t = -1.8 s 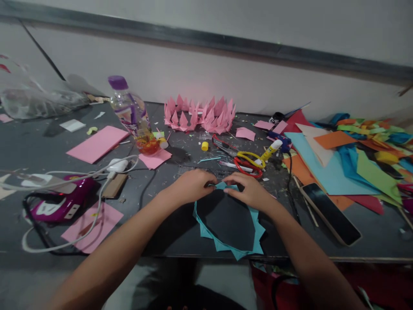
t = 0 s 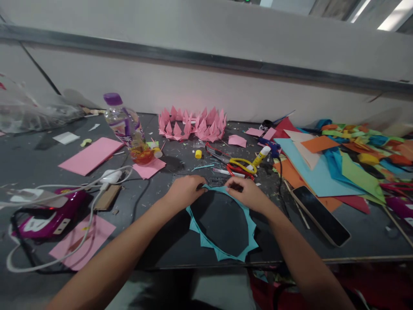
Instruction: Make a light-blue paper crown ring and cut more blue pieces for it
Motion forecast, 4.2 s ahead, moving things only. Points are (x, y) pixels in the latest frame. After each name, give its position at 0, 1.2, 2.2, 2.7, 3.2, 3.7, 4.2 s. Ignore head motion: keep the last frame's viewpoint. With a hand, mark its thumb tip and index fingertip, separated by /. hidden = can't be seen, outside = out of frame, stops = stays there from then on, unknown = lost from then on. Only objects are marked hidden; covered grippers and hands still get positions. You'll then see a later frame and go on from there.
light-blue paper crown ring: (223, 224) (227, 231) (216, 247) (211, 176) (190, 180) stops
left hand: (204, 190)/(205, 188) (207, 197)/(212, 195) (216, 190)/(220, 183) (207, 173)/(206, 166) (210, 193)/(208, 194) stops
right hand: (227, 191)/(226, 191) (222, 197)/(219, 198) (222, 195)/(215, 181) (229, 177)/(232, 164) (213, 193)/(219, 168) stops

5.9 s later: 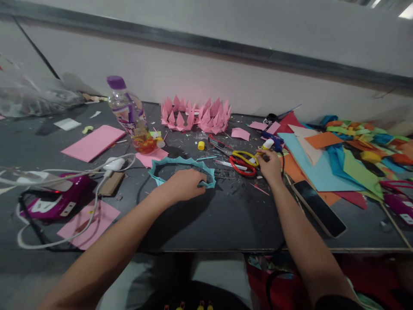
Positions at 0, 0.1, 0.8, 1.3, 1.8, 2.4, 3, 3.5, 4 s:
light-blue paper crown ring: (183, 171) (183, 171) (184, 165) (187, 168) (190, 172) (189, 170) (188, 170) (192, 168) (195, 168)
yellow glue stick: (265, 148) (269, 145) (266, 160) (234, 169) (259, 170) (234, 181) (232, 181) (236, 172) (248, 169)
left hand: (202, 188)/(203, 189) (203, 187)/(204, 187) (205, 178)/(201, 181) (208, 180)/(208, 184) (208, 168)/(206, 173) (211, 176)/(216, 172) (209, 176)/(215, 171) (212, 176)/(214, 172) (212, 186)/(215, 190)
right hand: (258, 155)/(256, 152) (262, 153)/(260, 148) (255, 163)/(260, 157) (219, 179)/(229, 167) (253, 174)/(244, 166) (224, 187)/(224, 176) (222, 186)/(222, 176) (226, 177)/(228, 167) (244, 165)/(238, 172)

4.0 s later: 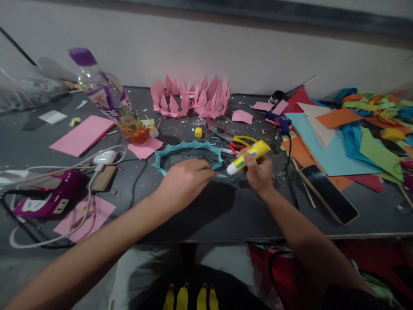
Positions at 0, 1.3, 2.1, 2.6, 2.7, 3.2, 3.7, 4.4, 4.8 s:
light-blue paper crown ring: (189, 158) (190, 159) (190, 158) (189, 153) (190, 150) (185, 149) stops
yellow glue stick: (248, 157) (249, 161) (225, 168) (291, 129) (289, 128) (282, 132) (268, 135) stops
left hand: (209, 177)/(213, 181) (207, 182)/(211, 181) (205, 178)/(211, 176) (209, 170)/(211, 170) (208, 162)/(208, 163) (197, 156)/(197, 156) (197, 159)/(198, 157) (197, 165)/(200, 165) (198, 165)/(201, 164)
right hand: (244, 153)/(237, 160) (242, 160)/(237, 164) (212, 174)/(221, 178) (297, 130)/(296, 128) (302, 125)/(293, 129) (282, 132)/(289, 131) (262, 140)/(277, 130) (219, 165)/(213, 158) (218, 165)/(212, 160)

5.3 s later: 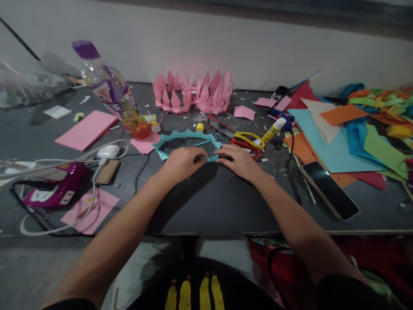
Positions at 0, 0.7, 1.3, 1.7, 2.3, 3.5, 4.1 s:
left hand: (203, 161)/(206, 159) (204, 162)/(208, 159) (205, 163)/(207, 161) (207, 162)/(210, 161) (207, 161)/(211, 160) (208, 165)/(209, 167) (214, 166)/(216, 166)
right hand: (216, 161)/(213, 155) (215, 161)/(212, 156) (215, 162)/(217, 161) (213, 162)/(212, 157) (213, 160)/(212, 154) (211, 165)/(209, 157) (221, 163)/(220, 146)

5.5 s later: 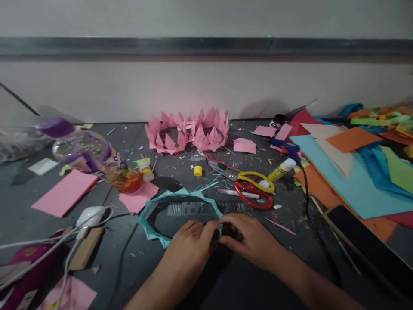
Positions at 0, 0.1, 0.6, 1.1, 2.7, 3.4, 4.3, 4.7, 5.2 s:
light-blue paper crown ring: (181, 217) (180, 220) (183, 205) (188, 219) (218, 215) (233, 206) (216, 212) (220, 230) (225, 239)
left hand: (210, 239)/(219, 233) (211, 239)/(219, 227) (212, 230)/(210, 235) (222, 238)/(219, 242) unknown
right hand: (219, 241)/(217, 229) (221, 233)/(220, 230) (227, 222)/(226, 206) (225, 252)/(224, 233) (267, 210)/(250, 222) (305, 212)/(280, 223) (241, 206)/(234, 211) (232, 227)/(226, 228) (221, 243)/(215, 234)

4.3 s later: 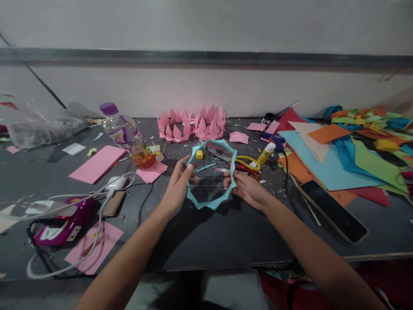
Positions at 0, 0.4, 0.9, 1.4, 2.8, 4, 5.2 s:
light-blue paper crown ring: (212, 175) (214, 185) (217, 191) (212, 195) (225, 162) (221, 160) (238, 175)
left hand: (191, 165)/(193, 157) (215, 189)/(216, 167) (220, 199)/(223, 172) (212, 191)/(223, 180) (204, 182)/(193, 154) (180, 163)/(185, 156) (207, 199)/(206, 200)
right hand: (230, 171)/(225, 177) (222, 181)/(219, 188) (214, 192)/(211, 193) (242, 168)/(233, 169) (262, 159)/(268, 158) (264, 155)/(267, 157) (269, 150)/(272, 153)

